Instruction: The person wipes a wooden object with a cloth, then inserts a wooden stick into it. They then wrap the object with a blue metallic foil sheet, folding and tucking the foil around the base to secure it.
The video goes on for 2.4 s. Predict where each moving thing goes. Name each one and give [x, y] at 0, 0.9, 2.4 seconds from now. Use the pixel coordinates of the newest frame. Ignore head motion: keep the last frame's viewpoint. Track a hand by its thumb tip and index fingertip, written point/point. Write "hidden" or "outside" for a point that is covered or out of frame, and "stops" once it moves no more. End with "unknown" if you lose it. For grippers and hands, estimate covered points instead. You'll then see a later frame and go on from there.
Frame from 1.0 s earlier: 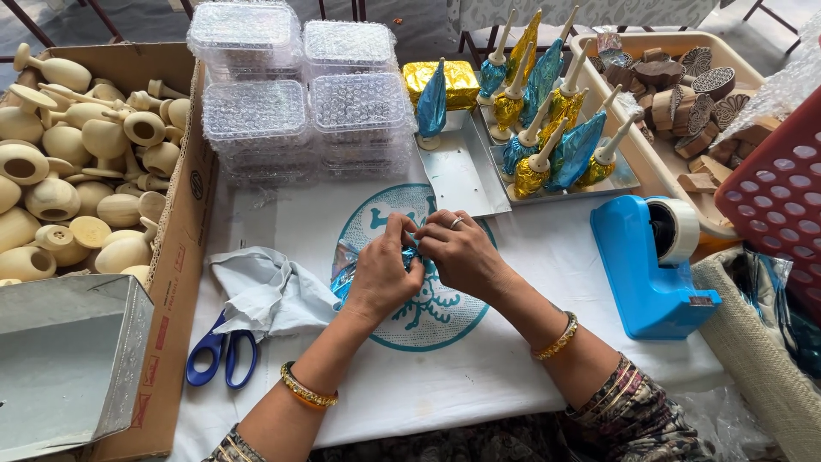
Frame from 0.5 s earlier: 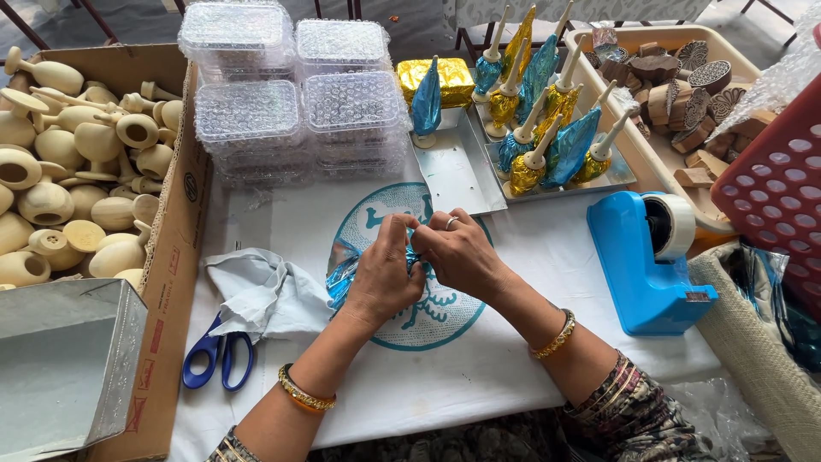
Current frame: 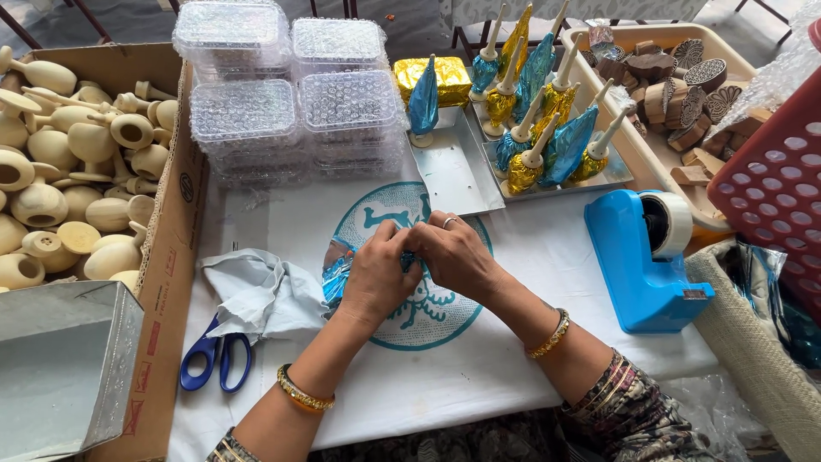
wooden piece wrapped in blue foil: [372, 267] [372, 257] [384, 253]
right hand: [412, 248]/[416, 246] [448, 213]/[435, 204] [712, 279]/[733, 258]

